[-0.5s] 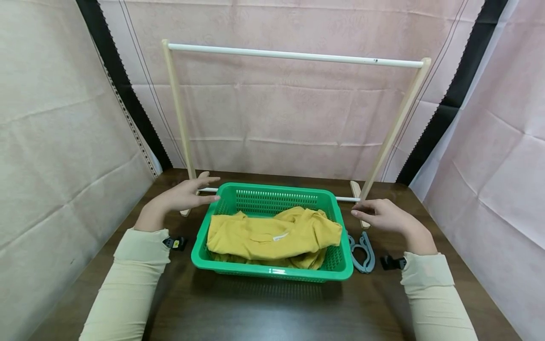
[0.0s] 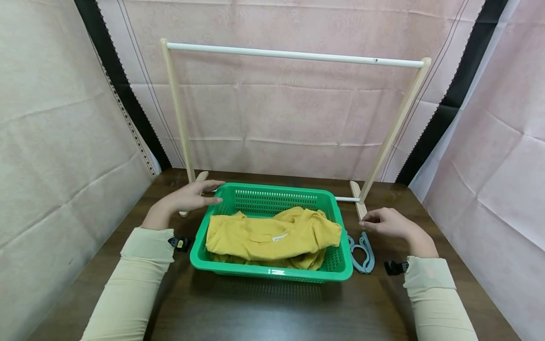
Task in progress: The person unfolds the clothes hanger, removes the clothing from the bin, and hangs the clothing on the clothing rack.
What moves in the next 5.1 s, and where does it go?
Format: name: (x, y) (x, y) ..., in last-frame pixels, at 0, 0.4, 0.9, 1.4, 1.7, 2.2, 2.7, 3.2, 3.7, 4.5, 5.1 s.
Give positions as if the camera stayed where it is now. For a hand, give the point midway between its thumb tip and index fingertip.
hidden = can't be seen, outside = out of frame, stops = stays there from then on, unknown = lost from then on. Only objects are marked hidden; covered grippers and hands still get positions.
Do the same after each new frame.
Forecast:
light blue folding hanger: (363, 256) (363, 256) (363, 256) (362, 256) (362, 256) (363, 256) (362, 254) (362, 253) (362, 250) (363, 247) (365, 241)
right hand: (358, 224) (359, 229) (359, 233) (360, 236) (362, 239) (363, 238) (362, 235) (362, 229) (364, 227) (368, 224) (372, 218)

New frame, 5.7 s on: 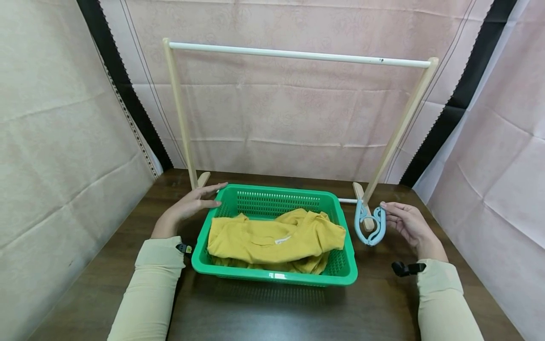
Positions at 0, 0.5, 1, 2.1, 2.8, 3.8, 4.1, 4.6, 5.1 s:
light blue folding hanger: (370, 227) (365, 218) (355, 212) (338, 209) (328, 207) (310, 204) stops
right hand: (380, 206) (377, 200) (365, 194) (348, 187) (337, 183) (323, 181) stops

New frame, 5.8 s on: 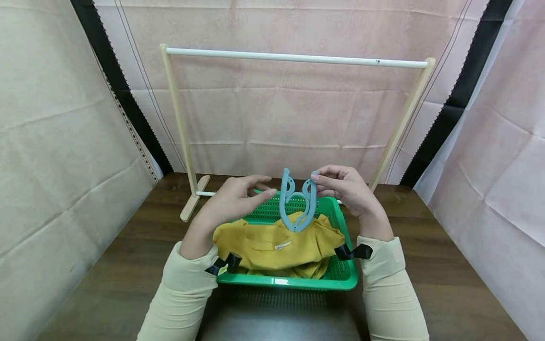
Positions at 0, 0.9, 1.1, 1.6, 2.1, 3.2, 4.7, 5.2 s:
light blue folding hanger: (297, 206) (286, 212) (285, 212) (284, 213) (285, 210) (283, 204) (284, 180) (288, 173)
left hand: (271, 186) (274, 191) (274, 191) (275, 195) (272, 191) (259, 176) (238, 156) (239, 167)
right hand: (311, 178) (299, 189) (298, 189) (295, 190) (304, 188) (319, 201) (306, 208) (311, 198)

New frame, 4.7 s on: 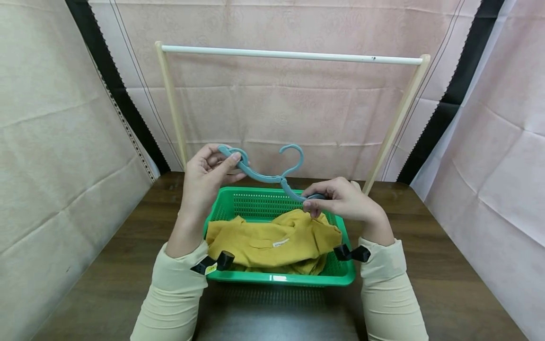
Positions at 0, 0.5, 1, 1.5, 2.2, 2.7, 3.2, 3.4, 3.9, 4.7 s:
light blue folding hanger: (280, 177) (284, 170) (288, 167) (289, 176) (289, 175) (296, 164) (296, 160) (296, 161) (279, 180) (278, 178)
left hand: (234, 154) (235, 164) (242, 178) (246, 192) (240, 182) (231, 171) (232, 171) (230, 172) (264, 188) (260, 193)
right hand: (302, 205) (308, 195) (312, 189) (314, 193) (315, 191) (326, 183) (325, 179) (324, 181) (308, 193) (317, 185)

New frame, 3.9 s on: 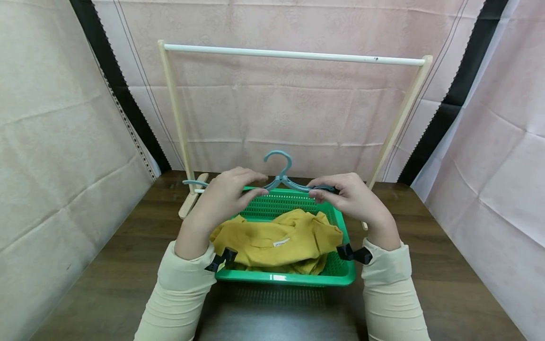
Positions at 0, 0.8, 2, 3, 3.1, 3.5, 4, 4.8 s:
light blue folding hanger: (280, 180) (279, 178) (264, 157) (277, 172) (280, 173) (285, 175) (286, 174) (305, 158)
left hand: (265, 187) (262, 193) (246, 173) (259, 188) (262, 189) (266, 192) (267, 190) (225, 161)
right hand: (309, 193) (318, 185) (335, 172) (325, 179) (317, 182) (307, 191) (310, 190) (327, 179)

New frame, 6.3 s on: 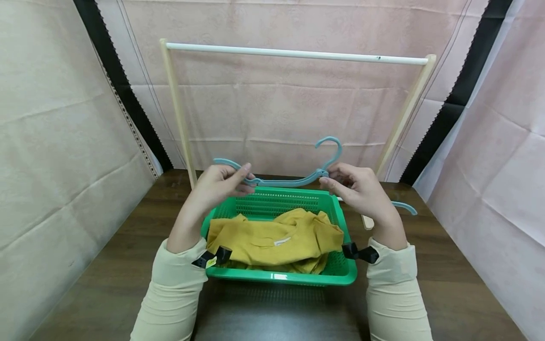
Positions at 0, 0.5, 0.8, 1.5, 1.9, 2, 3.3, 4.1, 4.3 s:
light blue folding hanger: (320, 173) (346, 177) (347, 178) (345, 182) (346, 184) (346, 184) (344, 186) (333, 173) (326, 174)
yellow shirt: (274, 242) (274, 242) (274, 241) (273, 242) (273, 240) (272, 239) (272, 229) stops
left hand: (250, 178) (238, 224) (240, 229) (238, 227) (240, 211) (240, 206) (238, 179) (253, 183) (258, 183)
right hand: (322, 181) (347, 184) (348, 186) (347, 189) (348, 191) (348, 191) (346, 193) (332, 182) (327, 182)

